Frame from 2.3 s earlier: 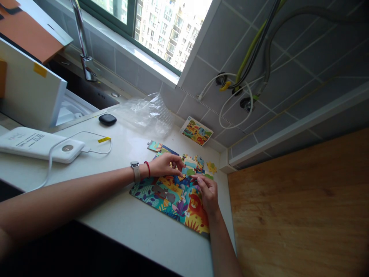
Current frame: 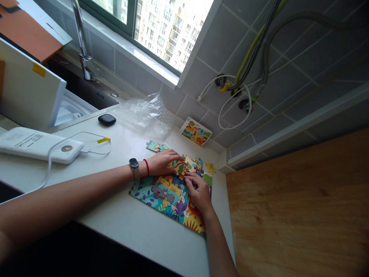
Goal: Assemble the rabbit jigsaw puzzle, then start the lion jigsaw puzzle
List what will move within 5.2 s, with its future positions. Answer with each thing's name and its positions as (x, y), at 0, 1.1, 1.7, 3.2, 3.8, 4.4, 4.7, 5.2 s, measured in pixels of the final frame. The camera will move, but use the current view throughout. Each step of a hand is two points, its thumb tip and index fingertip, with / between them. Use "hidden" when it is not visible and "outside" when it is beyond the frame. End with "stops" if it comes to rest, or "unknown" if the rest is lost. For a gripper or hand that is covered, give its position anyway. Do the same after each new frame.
tree branch puzzle piece: (182, 170) (210, 191) (206, 191) stops
left hand: (176, 172)/(184, 163) (182, 177)/(183, 179) (181, 178)/(182, 181) (181, 179)/(182, 181) (181, 179)/(181, 181) (181, 179)/(181, 181) (181, 179)/(181, 181) (186, 198)/(191, 195)
right hand: (186, 179)/(183, 179) (213, 183)/(211, 184) (207, 183)/(210, 186) (204, 183)/(204, 175) stops

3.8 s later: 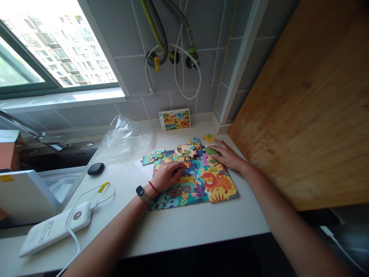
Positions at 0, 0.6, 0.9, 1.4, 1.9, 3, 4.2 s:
left hand: (184, 169)/(186, 170) (183, 169)/(186, 170) (184, 169)/(186, 170) (194, 182)/(198, 175) (212, 232)/(222, 208) (210, 218)/(217, 200) (212, 215)/(217, 204)

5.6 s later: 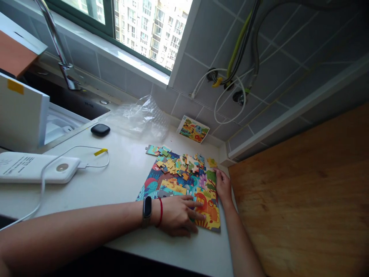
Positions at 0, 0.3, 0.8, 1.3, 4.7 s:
left hand: (190, 236)/(196, 233) (190, 233)/(190, 227) (191, 204)/(190, 199) (188, 186)/(190, 180) (190, 179)/(193, 172)
right hand: (218, 170)/(213, 170) (222, 170)/(214, 170) (223, 170)/(214, 171) (220, 171)/(212, 172) (258, 159)/(250, 154)

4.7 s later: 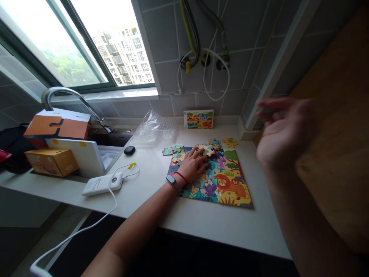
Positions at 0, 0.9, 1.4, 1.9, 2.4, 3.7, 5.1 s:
blue and cream puzzle piece: hidden (195, 145) (194, 142) (212, 145) (211, 147) (208, 145) (206, 149)
left hand: (207, 165)/(208, 158) (197, 157)/(197, 150) (192, 153)/(197, 148) (193, 153)/(201, 148) (201, 156)/(203, 157) (198, 151)/(198, 148) (196, 153)/(199, 147)
right hand: (252, 117)/(245, 116) (216, 153)/(212, 149) (209, 157)/(205, 153) (218, 145)/(215, 144) (215, 147)/(217, 143) (215, 146)/(216, 143) (212, 148)/(214, 147)

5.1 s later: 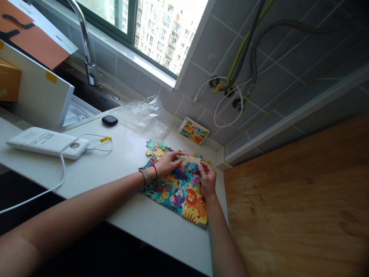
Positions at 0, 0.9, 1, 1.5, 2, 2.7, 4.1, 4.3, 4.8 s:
blue and cream puzzle piece: (192, 162) (197, 166) (196, 166) (188, 172) (185, 172) (188, 173) (188, 171) (187, 167) (189, 171)
left hand: (182, 161)/(185, 156) (185, 178)/(189, 171) (185, 177)/(187, 170) (181, 170)/(182, 165) (180, 174)/(183, 171) (182, 175)/(183, 173) (183, 173)/(181, 170) stops
right hand: (199, 164)/(198, 163) (202, 164)/(204, 163) (201, 165)/(202, 164) (191, 169)/(192, 170) (190, 168)/(190, 171) (196, 166)/(194, 166) (198, 165)/(202, 161) (195, 175)/(198, 167) (185, 175)/(190, 167)

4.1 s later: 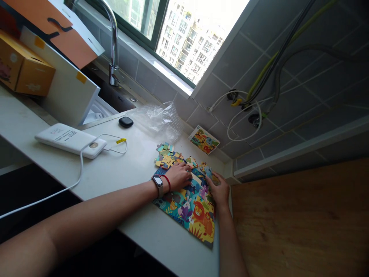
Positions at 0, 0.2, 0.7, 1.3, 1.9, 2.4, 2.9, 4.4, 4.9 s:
left hand: (191, 183)/(190, 180) (190, 180)/(189, 178) (189, 181)/(191, 181) (189, 181)/(191, 180) (189, 180)/(190, 180) (187, 177)/(188, 177) stops
right hand: (207, 176)/(210, 172) (204, 187)/(207, 179) (193, 186)/(199, 178) (201, 190)/(200, 178) (201, 193)/(201, 181) (200, 190)/(200, 182) (194, 192)/(196, 182) (194, 193)/(195, 184) (199, 192)/(200, 183)

